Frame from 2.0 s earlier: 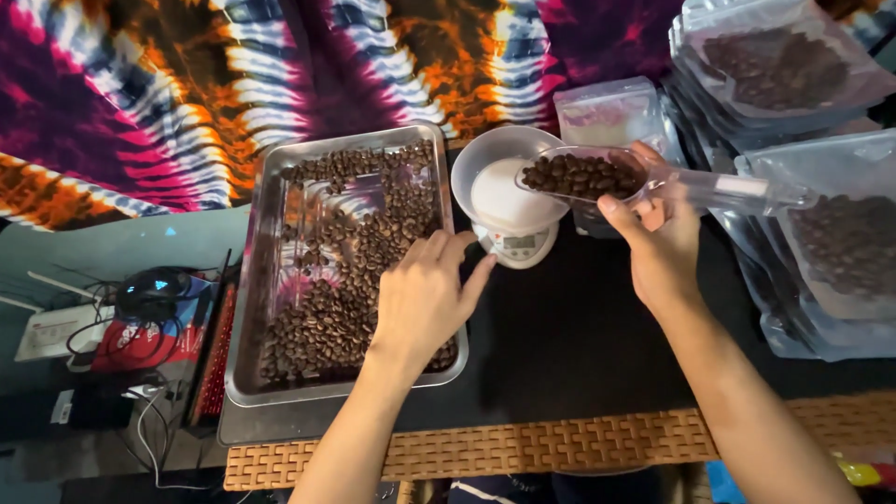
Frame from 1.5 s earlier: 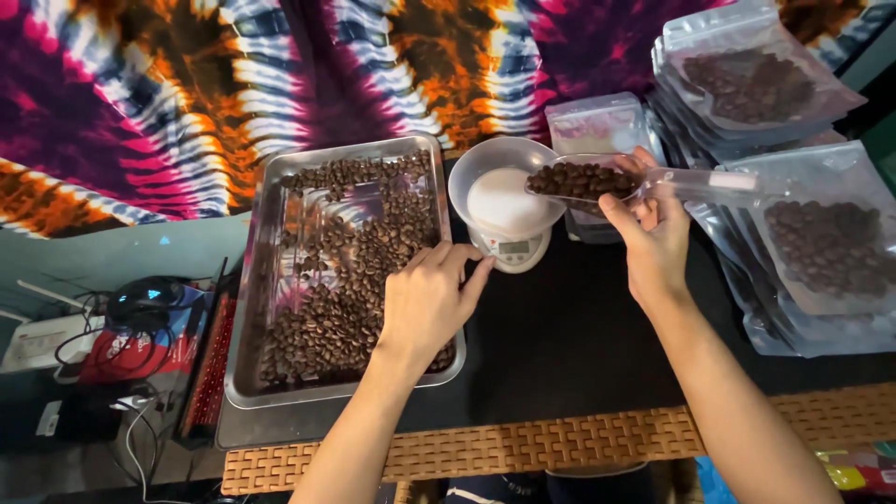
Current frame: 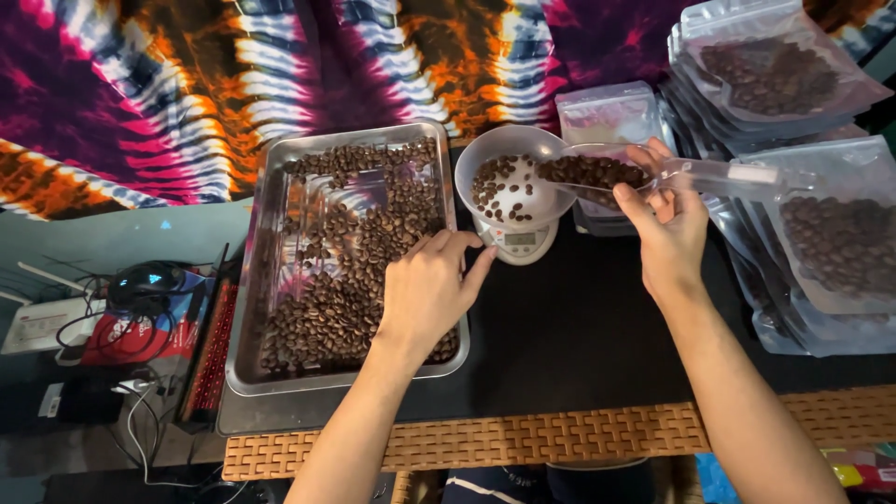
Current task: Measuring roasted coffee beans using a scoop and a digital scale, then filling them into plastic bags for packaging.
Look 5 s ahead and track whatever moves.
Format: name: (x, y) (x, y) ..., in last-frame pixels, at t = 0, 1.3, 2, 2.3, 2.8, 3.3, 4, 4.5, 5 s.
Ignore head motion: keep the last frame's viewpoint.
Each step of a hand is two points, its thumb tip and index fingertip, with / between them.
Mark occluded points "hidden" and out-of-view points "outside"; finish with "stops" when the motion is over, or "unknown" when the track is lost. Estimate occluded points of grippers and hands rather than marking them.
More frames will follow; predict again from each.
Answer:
clear plastic scoop: (647, 174) (647, 173) (649, 172) (649, 172) (647, 173) (666, 172) stops
right hand: (610, 186)/(648, 142) (610, 185)/(649, 142) (615, 182)/(652, 140) (615, 181)/(651, 140) (615, 181)/(650, 141) (641, 174)/(669, 138) (643, 172)/(662, 141) (641, 176)/(658, 141) (631, 178)/(664, 136)

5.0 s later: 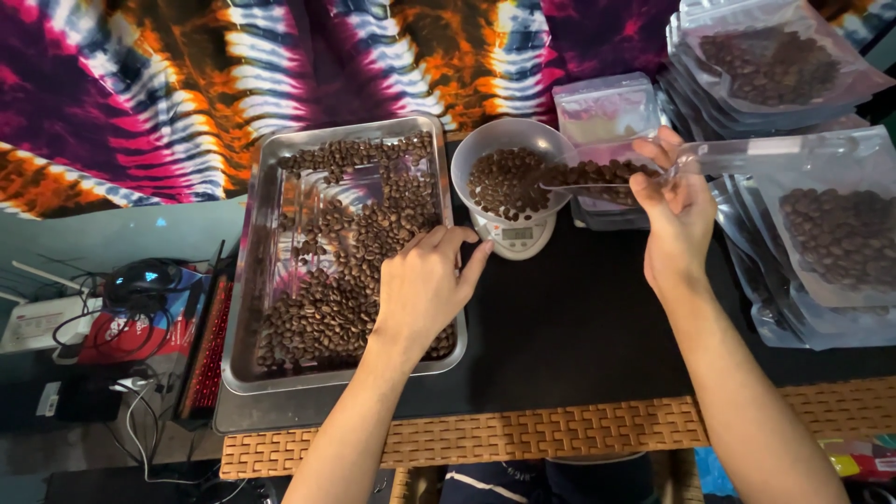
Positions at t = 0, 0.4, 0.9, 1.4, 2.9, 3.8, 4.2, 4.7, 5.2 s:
clear plastic scoop: (658, 167) (643, 165) (639, 168) (637, 167) (639, 169) (644, 166) (657, 164) stops
right hand: (629, 170)/(663, 127) (653, 166)/(649, 138) (645, 169)/(646, 140) (599, 182)/(629, 136) (596, 179)/(633, 145) (618, 174)/(650, 135) (622, 172)/(663, 132) (646, 164)/(675, 132) (642, 167)/(670, 133)

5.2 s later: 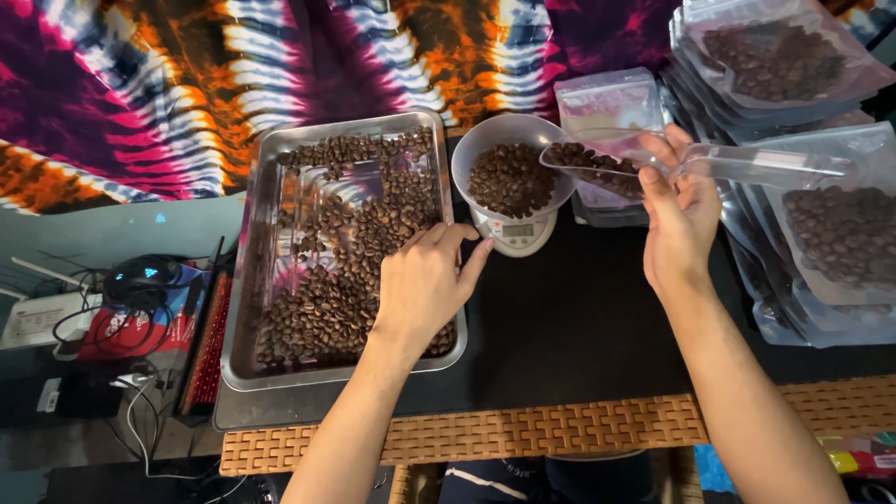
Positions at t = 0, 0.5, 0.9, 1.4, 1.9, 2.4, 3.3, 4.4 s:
clear plastic scoop: (658, 160) (660, 160) (665, 160) (643, 166) (646, 166) (611, 211) (412, 258) (400, 248)
left hand: (489, 245)/(473, 239) (488, 246)/(473, 240) (488, 245)/(474, 240) (488, 243)/(472, 235) (487, 245)/(471, 233) (488, 241)/(483, 214) (385, 214)/(383, 211) (394, 214)/(366, 195)
right hand: (644, 164)/(673, 129) (644, 164)/(672, 129) (636, 166)/(671, 126) (637, 169)/(654, 139) (633, 170)/(659, 130) (566, 231)/(619, 165) (442, 390)/(414, 325) (415, 359)/(384, 341)

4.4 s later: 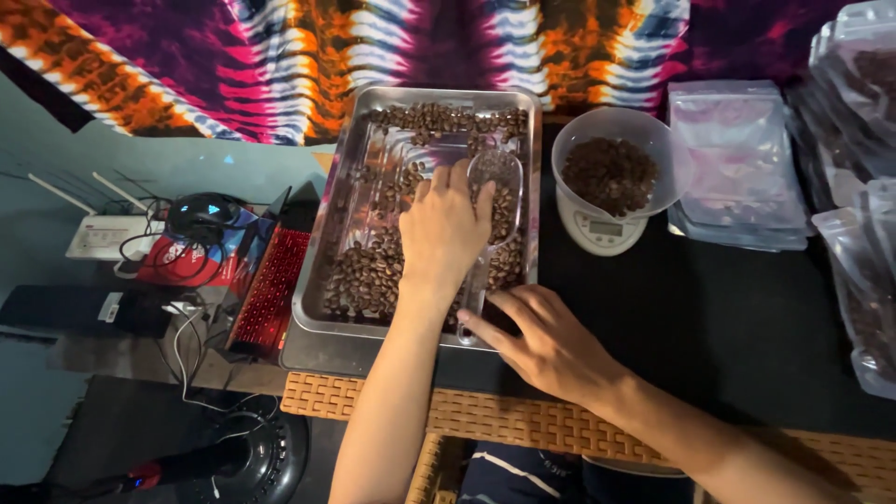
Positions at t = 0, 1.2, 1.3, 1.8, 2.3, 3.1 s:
empty resealable plastic pouch: (734, 157) (809, 228) (853, 277) (714, 326) (728, 368) (663, 400)
left hand: (492, 191)/(464, 168) (678, 325)/(702, 339) (658, 306)/(686, 315) (679, 338)/(669, 356) (680, 357)/(694, 353) (677, 338)/(657, 340)
right hand: (491, 339)/(465, 315) (767, 284)/(765, 306) (749, 320)/(751, 328) (669, 401)/(670, 396) (771, 343)/(804, 296) (703, 360)/(705, 349)

